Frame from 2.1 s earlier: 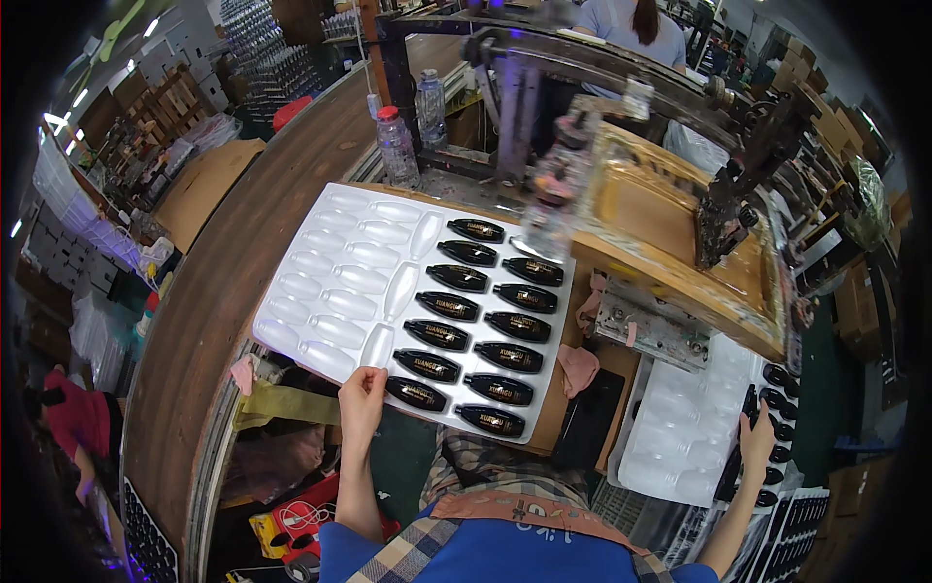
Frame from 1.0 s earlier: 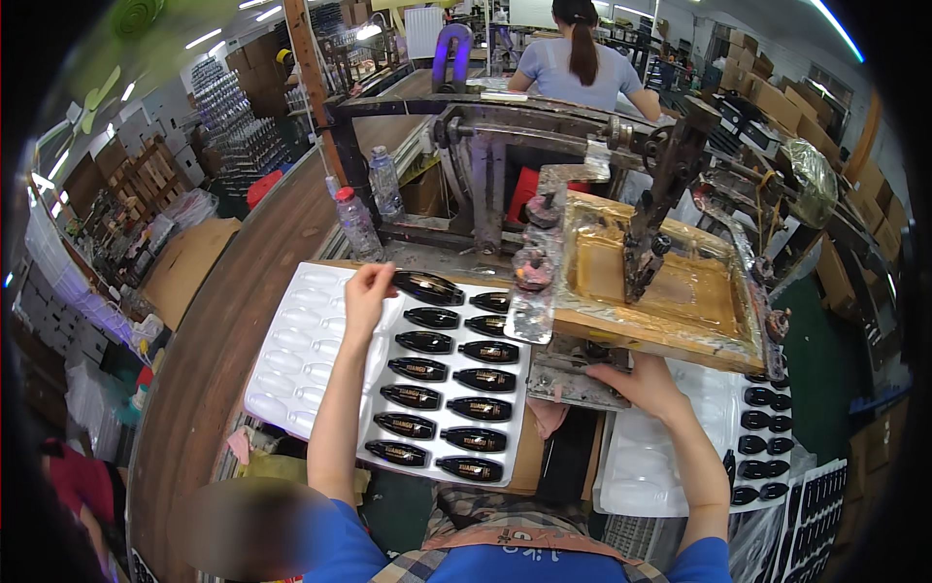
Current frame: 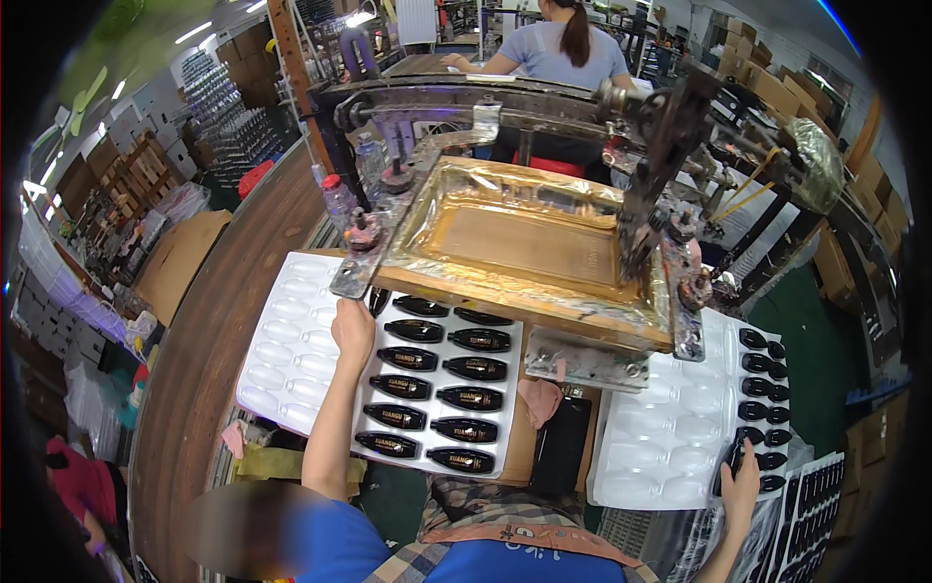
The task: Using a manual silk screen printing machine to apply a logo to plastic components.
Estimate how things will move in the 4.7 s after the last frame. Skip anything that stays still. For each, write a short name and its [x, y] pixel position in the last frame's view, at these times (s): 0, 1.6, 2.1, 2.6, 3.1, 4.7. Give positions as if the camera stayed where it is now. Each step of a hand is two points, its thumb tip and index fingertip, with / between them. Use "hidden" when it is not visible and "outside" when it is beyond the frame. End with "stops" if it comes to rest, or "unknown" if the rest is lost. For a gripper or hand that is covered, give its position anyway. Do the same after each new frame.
black oval plastic shell: [732, 462] hidden hidden hidden [335, 379] hidden
left hand: [362, 300]/[358, 304] [346, 374]/[338, 367] [379, 344]/[370, 337] [517, 259]/[522, 241] [314, 405]/[302, 398] [491, 237]/[505, 231]
right hand: [729, 469]/[750, 441] [730, 484]/[754, 470] [751, 473]/[758, 463] [635, 357]/[647, 334] [631, 364]/[644, 335] [620, 353]/[630, 328]

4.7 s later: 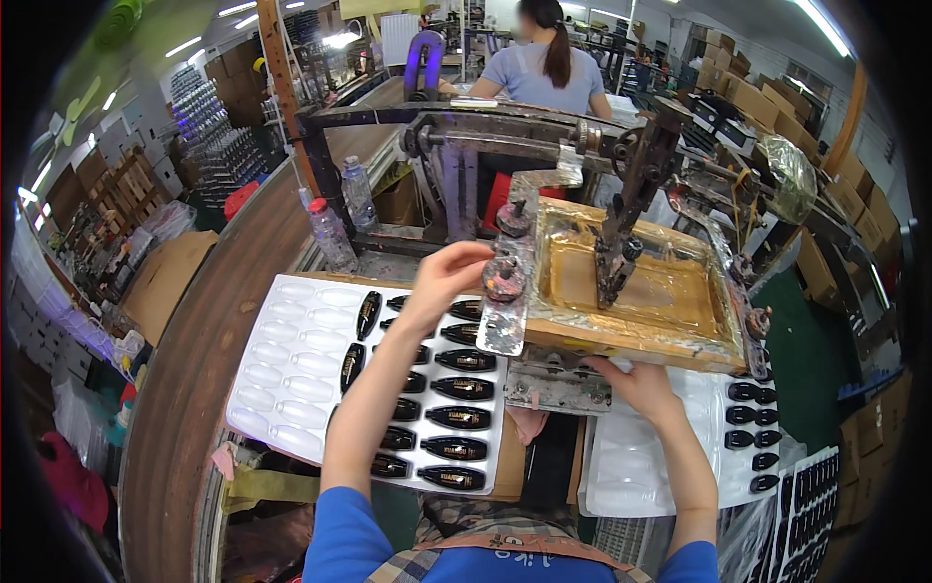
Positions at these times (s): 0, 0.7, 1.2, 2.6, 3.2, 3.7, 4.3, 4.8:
black oval plastic shell: [738, 439] [736, 429] [734, 423] hidden hidden [306, 329] [310, 344] [310, 344]
left hand: [472, 260]/[485, 253] [306, 288]/[307, 286] [369, 279]/[375, 274] [309, 301]/[299, 303] [506, 260]/[517, 254] [292, 312]/[291, 303] [301, 324]/[301, 315] [501, 281]/[504, 262]
right hand: [602, 367]/[611, 342] [720, 411]/[739, 396] [736, 420]/[743, 408] [739, 409]/[754, 401] [617, 366]/[629, 335] [665, 364]/[674, 344] [742, 385]/[755, 375] [639, 368]/[651, 335]

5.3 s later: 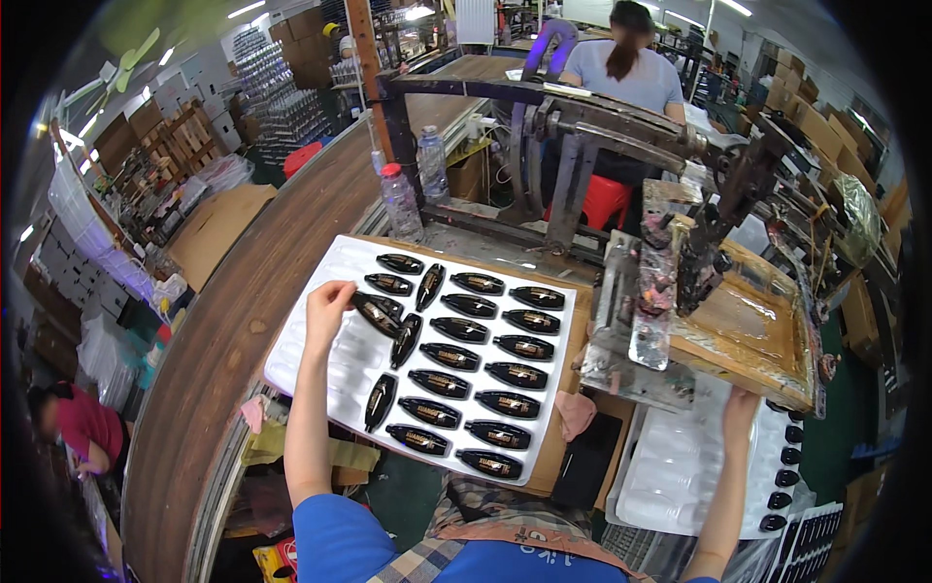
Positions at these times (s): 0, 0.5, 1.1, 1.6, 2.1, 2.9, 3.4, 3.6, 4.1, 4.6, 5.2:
black oval plastic shell: [376, 313] [366, 331] stops
black oval plastic shell: hidden hidden hidden [357, 331] [354, 354] stops
black oval plastic shell: [778, 400] [778, 398] hidden hidden hidden hidden [341, 369] [337, 377] [345, 377] stops
left hand: [352, 286]/[355, 288] [340, 304]/[334, 305] [578, 250]/[583, 248] [330, 309]/[333, 317] [329, 335]/[318, 349] [585, 263]/[592, 259] [312, 347]/[317, 349] [311, 356]/[314, 362] [325, 352]/[317, 371] [438, 308]/[436, 303] [541, 262]/[546, 257]
right hand: [727, 380]/[733, 366] [771, 395]/[786, 388] [681, 378]/[695, 354] [726, 372]/[735, 358] [769, 370]/[779, 367] [657, 373]/[674, 345] [745, 410]/[765, 390] [775, 464]/[798, 453] [768, 512]/[782, 512] [782, 507]/[792, 500] [652, 372]/[671, 349]

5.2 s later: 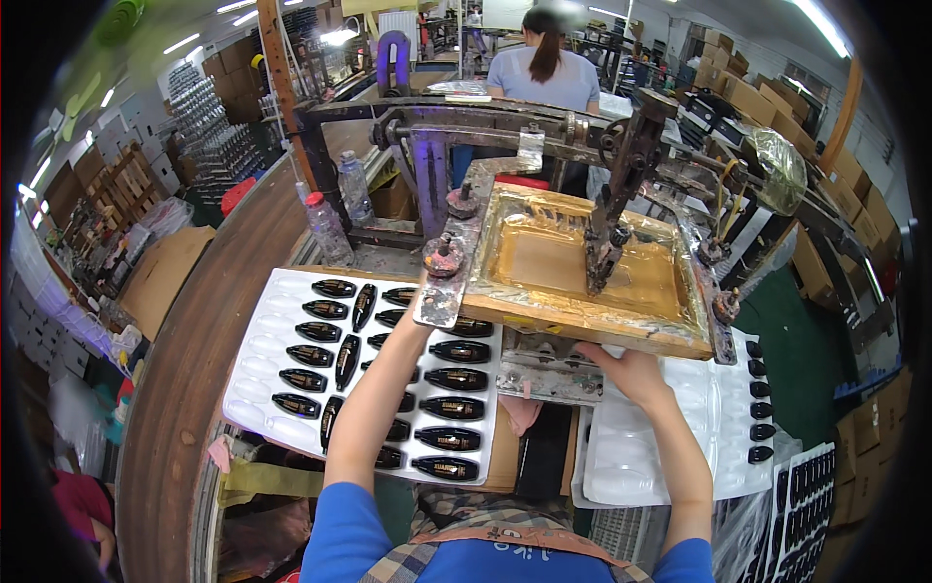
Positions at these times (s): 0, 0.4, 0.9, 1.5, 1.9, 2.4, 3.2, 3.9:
black oval plastic shell: hidden [306, 394] [295, 429] stops
black oval plastic shell: [760, 455] [760, 455] [767, 446] [740, 406] hidden hidden hidden hidden
left hand: [463, 265]/[468, 259] [279, 368]/[283, 375] [268, 407]/[267, 421] [432, 324]/[430, 314] [495, 261]/[501, 253] [270, 272]/[268, 267] [323, 264]/[325, 255] [520, 249]/[524, 244]
right hand: [590, 353]/[606, 329] [669, 367]/[688, 346] [760, 440]/[775, 435] [730, 413]/[745, 391] [615, 354]/[626, 332] [637, 368]/[650, 342] [760, 434]/[776, 420] [621, 359]/[632, 333]

